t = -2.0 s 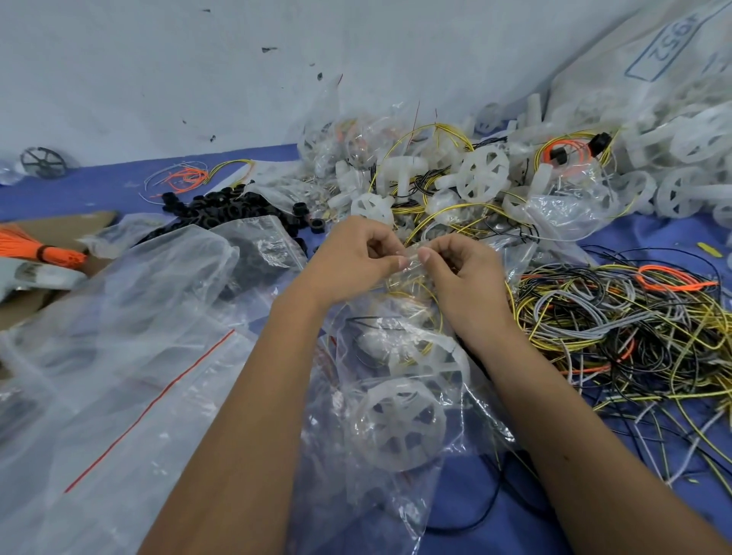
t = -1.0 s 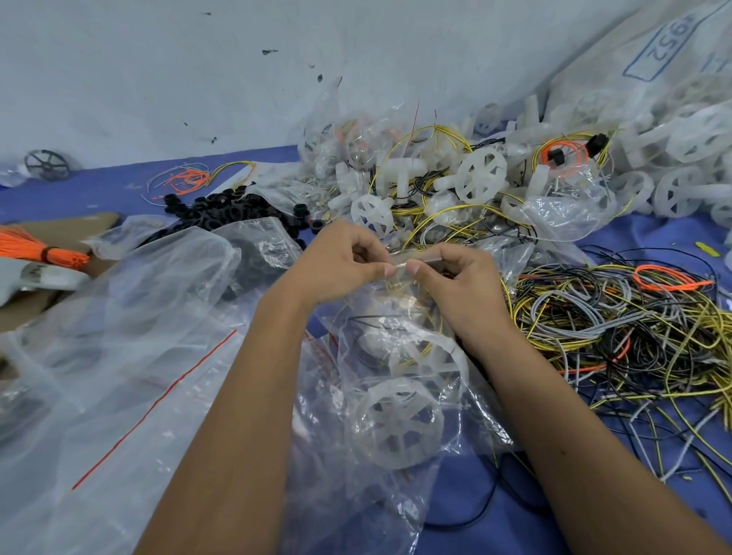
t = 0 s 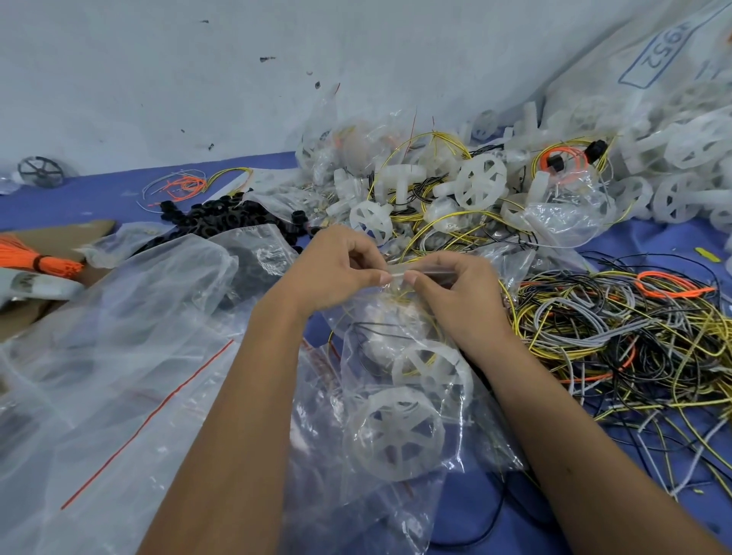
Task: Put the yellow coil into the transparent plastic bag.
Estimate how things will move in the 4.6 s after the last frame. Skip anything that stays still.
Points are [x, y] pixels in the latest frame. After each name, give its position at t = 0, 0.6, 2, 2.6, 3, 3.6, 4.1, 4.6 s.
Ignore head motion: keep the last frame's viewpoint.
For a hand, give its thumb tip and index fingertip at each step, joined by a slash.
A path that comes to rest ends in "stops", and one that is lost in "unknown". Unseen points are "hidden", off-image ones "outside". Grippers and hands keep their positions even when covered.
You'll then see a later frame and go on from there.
clear zip bag filled with white wheels: [409, 375] [410, 374] [406, 365] [407, 355] [401, 338] [353, 180] [371, 136] [371, 136]
clear zip bag with red stripe: [355, 492] [355, 492] [355, 492] [355, 492] [355, 492] [355, 492] [355, 492] [319, 446]
left hand: [389, 281]/[384, 279] [381, 277]/[378, 276] [344, 275]/[343, 278] [346, 254]/[341, 260] [402, 296]/[396, 301] [271, 182]/[314, 189] [271, 188]/[295, 195] [285, 180]/[305, 192]
right hand: [407, 275]/[406, 274] [411, 271]/[410, 273] [419, 265]/[416, 267] [429, 254]/[429, 258] [445, 241]/[448, 240] [361, 197]/[361, 196] [341, 217]/[342, 224] [333, 417]/[353, 406]

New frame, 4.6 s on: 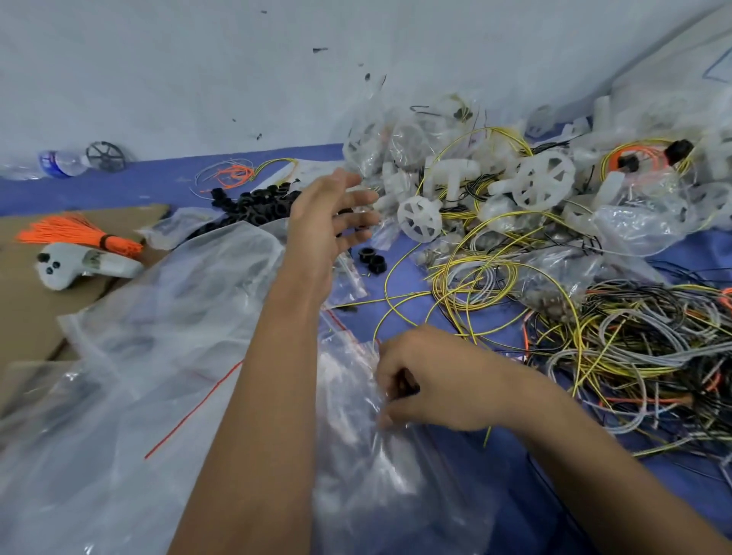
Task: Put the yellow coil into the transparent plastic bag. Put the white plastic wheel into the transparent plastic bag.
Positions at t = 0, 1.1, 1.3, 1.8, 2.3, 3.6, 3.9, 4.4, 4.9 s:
clear zip bag with red stripe: [383, 446] [359, 243] [278, 179] [389, 310] [385, 314] [349, 310] [351, 331] [356, 333] [355, 336]
left hand: [345, 173]/[362, 185] [293, 191]/[300, 190] [257, 124]/[237, 145] [436, 302]/[429, 292] [414, 284]/[415, 282] [365, 269]/[363, 265] [412, 306]/[401, 295] [447, 271]/[429, 276] [441, 275]/[435, 271]
right hand: [380, 415]/[401, 405] [472, 256]/[493, 244] [450, 255]/[449, 261] [445, 289]/[456, 279] [445, 283]/[425, 287] [484, 246]/[474, 268] [489, 277]/[478, 254] [481, 277]/[477, 270] [471, 279]/[488, 315]

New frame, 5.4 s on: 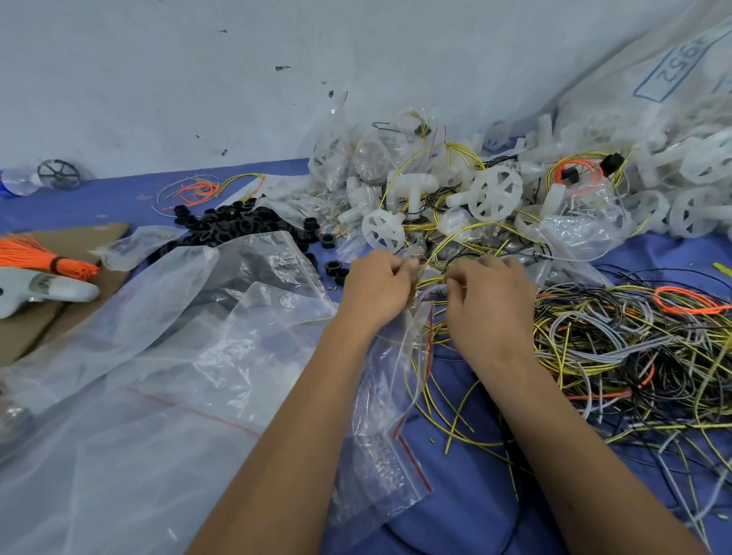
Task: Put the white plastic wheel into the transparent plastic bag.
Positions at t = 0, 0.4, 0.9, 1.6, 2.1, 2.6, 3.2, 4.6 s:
clear zip bag with red stripe: [324, 352] [319, 358] [313, 358] [311, 365] [315, 365] [316, 366] [317, 349] [373, 362]
yellow wire coil: [440, 293] [439, 293] [436, 276] [440, 248] [515, 218] [491, 230] [418, 281] [362, 389]
grey wire coil: hidden hidden [436, 280] [436, 280] [434, 281] [422, 285] [422, 285] hidden
left hand: [414, 259]/[396, 293] [431, 294]/[418, 281] [397, 277]/[394, 277] [428, 257]/[423, 238] [416, 288]/[416, 294] [429, 285]/[378, 289] [355, 276]/[358, 272] [443, 285]/[436, 276]
right hand: [455, 277]/[449, 278] [461, 297]/[446, 269] [466, 259]/[465, 253] [477, 240]/[477, 238] [540, 228]/[541, 238] [533, 226]/[522, 236] [449, 258]/[444, 265] [379, 373]/[381, 346]

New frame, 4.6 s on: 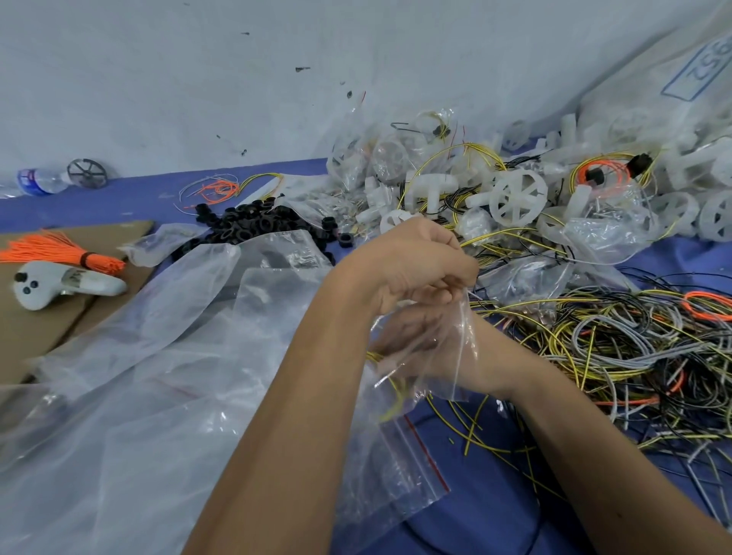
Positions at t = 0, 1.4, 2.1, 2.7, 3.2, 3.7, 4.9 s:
clear zip bag with red stripe: [395, 360] [332, 362] [357, 349] [373, 336] [379, 335] [364, 332] [353, 335]
yellow wire coil: [383, 387] [258, 378] [283, 365] [347, 369] [332, 353] [319, 339] [311, 340]
grey wire coil: hidden [459, 244] [391, 329] [371, 359] [355, 356] [341, 353] [331, 354]
left hand: [465, 285]/[459, 276] [400, 316]/[385, 309] [419, 273]/[417, 268] [456, 278]/[451, 273] [445, 260]/[444, 257] [488, 296]/[481, 298] [454, 316]/[435, 311]
right hand: [400, 372]/[403, 345] [475, 258]/[481, 237] [420, 302]/[422, 306] [397, 347]/[390, 345] [418, 322]/[399, 316] [618, 294]/[588, 276] [624, 201]/[622, 192]

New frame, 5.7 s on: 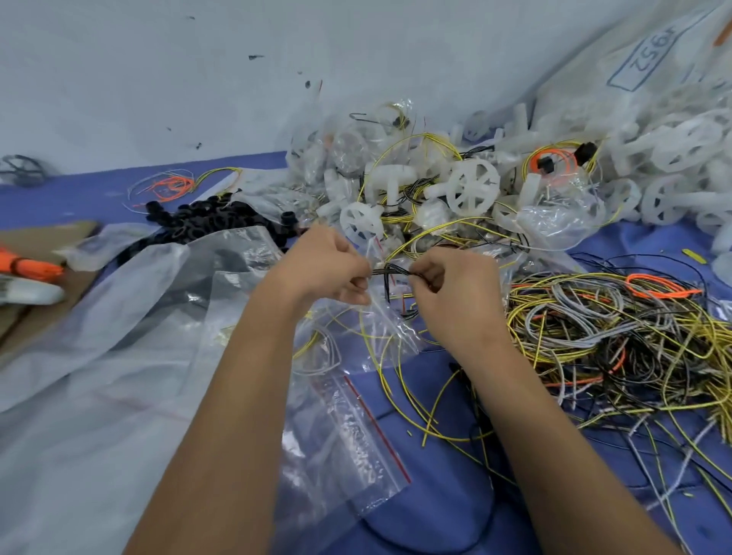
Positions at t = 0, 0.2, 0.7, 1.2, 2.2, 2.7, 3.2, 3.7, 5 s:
clear zip bag with red stripe: [315, 326] [316, 329] [337, 323] [325, 329] [320, 339] [323, 354] [309, 355] [318, 334] [318, 339]
yellow wire coil: [274, 338] [258, 341] [318, 337] [281, 331] [273, 357] [244, 365] [253, 363] [298, 352] [292, 351]
grey wire coil: [315, 352] [316, 352] [323, 343] [298, 347] [285, 356] [282, 360] [278, 364] [305, 346] [298, 345]
black wire coil: [395, 283] [390, 289] [371, 317] [331, 334] [298, 350] [314, 349] [293, 352] [317, 341] [300, 339]
small black plastic ring: hidden hidden hidden [316, 269] [290, 265] [399, 269] [433, 262] [392, 266] hidden
left hand: [364, 272]/[359, 282] [371, 272]/[374, 284] [422, 266]/[417, 278] [293, 270]/[308, 266] [278, 287]/[296, 275] [403, 254]/[383, 261] [434, 286]/[390, 275] [370, 267]/[361, 264] [391, 272]/[375, 268]
right hand: [411, 275]/[408, 273] [395, 291]/[389, 290] [379, 311]/[384, 306] [359, 329]/[347, 305] [388, 297]/[371, 304] [389, 274]/[389, 240] [433, 260]/[437, 254] [397, 268]/[387, 255] [366, 304]/[381, 330]

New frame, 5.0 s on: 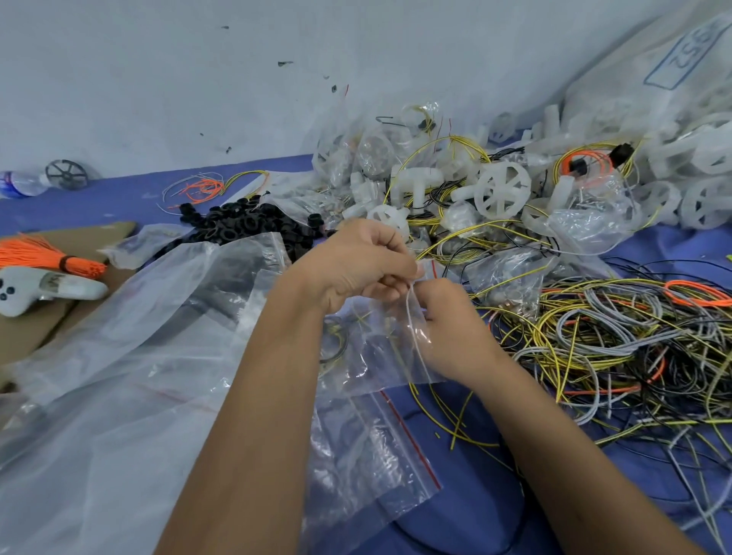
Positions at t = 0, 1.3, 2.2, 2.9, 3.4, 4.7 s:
clear zip bag with red stripe: [349, 338] [335, 336] [334, 334] [341, 335] [346, 335] [347, 323]
yellow wire coil: [323, 349] [280, 357] [278, 357] [279, 355] [280, 352] [298, 338]
grey wire coil: [328, 343] [302, 355] [298, 356] [296, 355] hidden hidden
black wire coil: [332, 338] [315, 341] [305, 342] hidden hidden hidden
small clear packet of parts: hidden [414, 250] [463, 255] [435, 263] [398, 317] [374, 320]
left hand: [420, 273]/[405, 269] [403, 277]/[391, 288] [403, 297]/[426, 279] [403, 290]/[403, 280] [406, 270]/[413, 265] [412, 266]/[411, 259]
right hand: [394, 305]/[410, 330] [425, 254]/[412, 241] [470, 237]/[464, 232] [440, 256]/[413, 265] [405, 318]/[406, 313] [395, 307]/[386, 315]

